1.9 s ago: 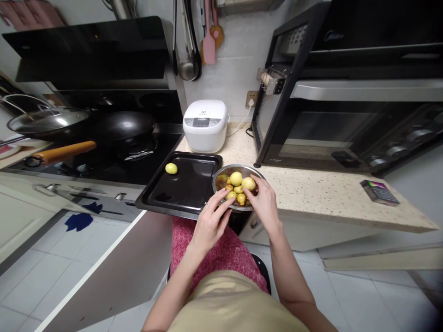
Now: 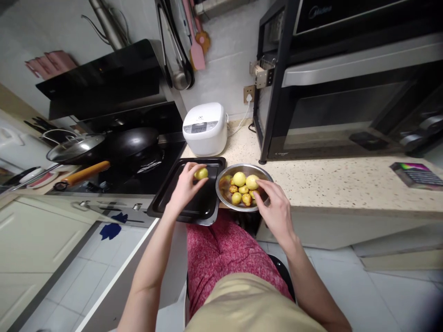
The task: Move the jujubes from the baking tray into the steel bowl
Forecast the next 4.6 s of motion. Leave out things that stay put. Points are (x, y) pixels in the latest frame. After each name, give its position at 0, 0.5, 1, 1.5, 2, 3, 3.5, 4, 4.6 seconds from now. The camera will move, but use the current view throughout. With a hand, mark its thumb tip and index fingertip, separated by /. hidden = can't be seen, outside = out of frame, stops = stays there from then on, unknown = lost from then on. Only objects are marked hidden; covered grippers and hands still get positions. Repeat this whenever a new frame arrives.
large yellow-green jujube: (201, 173) (239, 190) stops
left hand: (206, 179)/(207, 168) (248, 194)/(239, 181) (251, 193)/(242, 188) (245, 198)/(237, 189) (242, 203)/(235, 187) (245, 199)/(242, 180) (236, 201)/(233, 183) (204, 204)/(205, 194) (210, 210)/(212, 201)
right hand: (258, 192)/(253, 182) (258, 193)/(256, 182) (258, 192)/(255, 181) (257, 192)/(255, 180) (255, 191)/(253, 180) (255, 189)/(253, 180) (266, 189)/(263, 181) (276, 195)/(274, 189) (261, 192)/(256, 178)

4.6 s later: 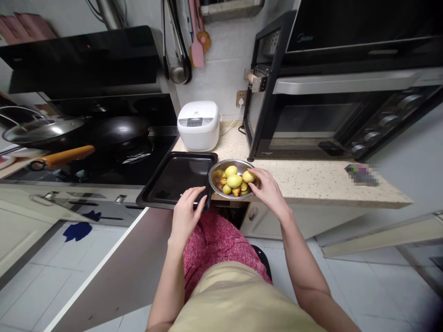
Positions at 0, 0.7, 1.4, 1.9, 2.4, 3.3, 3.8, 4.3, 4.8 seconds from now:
left hand: (205, 197)/(207, 189) (214, 200)/(216, 191) (214, 202)/(217, 192) (239, 187)/(240, 172) (237, 187)/(236, 177) (235, 189)/(230, 178) (233, 190)/(229, 176) (227, 189)/(225, 175) (214, 199)/(220, 196)
right hand: (250, 183)/(246, 171) (242, 175)/(240, 167) (245, 174)/(239, 166) (244, 180)/(239, 169) (243, 180)/(239, 172) (241, 182)/(239, 172) (243, 183)/(240, 170) (249, 180)/(249, 169) (263, 193)/(265, 189)

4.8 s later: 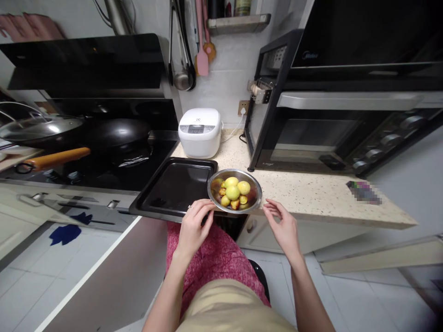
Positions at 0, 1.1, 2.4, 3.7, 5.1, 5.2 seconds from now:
steel bowl: (235, 191) (213, 179) (196, 170) (238, 197) (235, 194) (235, 194)
large yellow-green jujube: (233, 193) (220, 179) (178, 197) stops
large pale yellow jujube: (244, 187) (230, 169) (198, 176) (191, 182) stops
large yellow-green jujube: (231, 183) (211, 172) (165, 181) stops
small yellow jujube: hidden hidden (177, 205) (177, 205) (219, 210) (226, 204)
left hand: (212, 211)/(219, 208) (168, 225)/(155, 200) (162, 213)/(147, 194) (185, 208)/(188, 197) (226, 216)/(218, 204) (227, 216)/(222, 203)
right hand: (264, 207)/(265, 202) (237, 179)/(233, 179) (207, 155)/(209, 155) (257, 199)/(260, 202) (223, 217)/(217, 205) (228, 211)/(224, 200)

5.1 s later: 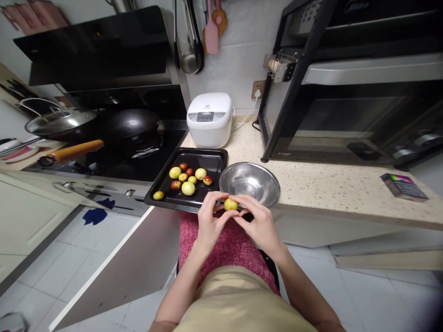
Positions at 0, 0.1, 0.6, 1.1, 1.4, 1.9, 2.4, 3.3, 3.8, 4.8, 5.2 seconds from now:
small yellow jujube: (230, 205) (237, 198) (248, 185) stops
small green jujube: (159, 195) (159, 195) (159, 195) (159, 195) (159, 195) (163, 195) (167, 195) (234, 203) (240, 203) (253, 192) (253, 195)
left hand: (237, 210)/(229, 197) (238, 210)/(234, 196) (239, 210)/(242, 207) (240, 214)/(242, 209) (218, 199)/(219, 190) (170, 193)/(163, 188) (170, 195)/(169, 186) (239, 210)/(232, 192) (242, 210)/(239, 194) (248, 218)/(256, 213) (247, 218)/(254, 212)
right hand: (234, 211)/(228, 198) (239, 205)/(235, 193) (250, 188)/(244, 182) (253, 188)/(249, 183) (260, 191)/(258, 189) (258, 194)/(255, 193) (257, 195)/(253, 194) (241, 210)/(234, 196) (244, 209)/(237, 198) (257, 195)/(251, 190) (254, 193)/(253, 191)

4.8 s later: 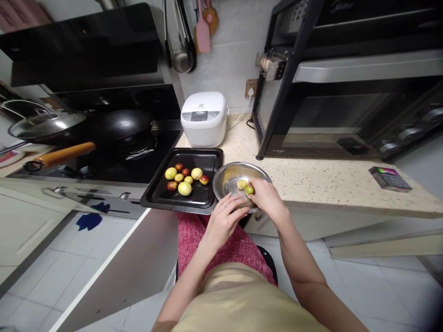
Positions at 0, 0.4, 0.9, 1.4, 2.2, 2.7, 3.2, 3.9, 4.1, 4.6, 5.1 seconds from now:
red and yellow jujube: (204, 180) (204, 180) (204, 180) (204, 180) (224, 182) (234, 185) stops
mottled red-brown jujube: (172, 185) (172, 185) (172, 185) (172, 185) (172, 185) (172, 185) (172, 185) (170, 185) (170, 185) (204, 187) (244, 200)
left hand: (244, 215)/(252, 210) (244, 216)/(251, 210) (203, 183)/(212, 174) (203, 184)/(210, 181) (226, 187)/(228, 180) (232, 188)/(235, 183) (229, 184)/(231, 180) (172, 191)/(172, 182) (173, 188)/(172, 183) (207, 192)/(205, 182) (238, 211)/(246, 193)
right hand: (253, 192)/(247, 188) (250, 190)/(249, 188) (253, 200)/(248, 200) (262, 202)/(255, 201) (261, 202)/(256, 202) (265, 203)/(260, 202) (263, 203)/(260, 202) (258, 205)/(255, 203) (261, 206)/(256, 204) (249, 207)/(244, 207) (239, 204)/(239, 195)

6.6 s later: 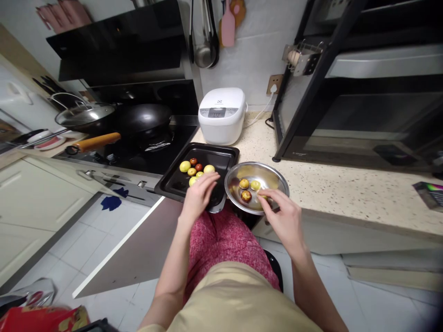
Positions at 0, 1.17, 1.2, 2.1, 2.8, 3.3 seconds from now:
small dark red jujube: (199, 167) (241, 183) (245, 186) (253, 196) stops
left hand: (214, 184)/(221, 177) (243, 187)/(249, 181) (247, 191)/(253, 185) (253, 203)/(257, 198) (196, 173)/(205, 170) (187, 178)/(198, 171)
right hand: (261, 197)/(257, 196) (273, 203)/(269, 203) (273, 203)/(269, 203) (270, 205)/(265, 203) stops

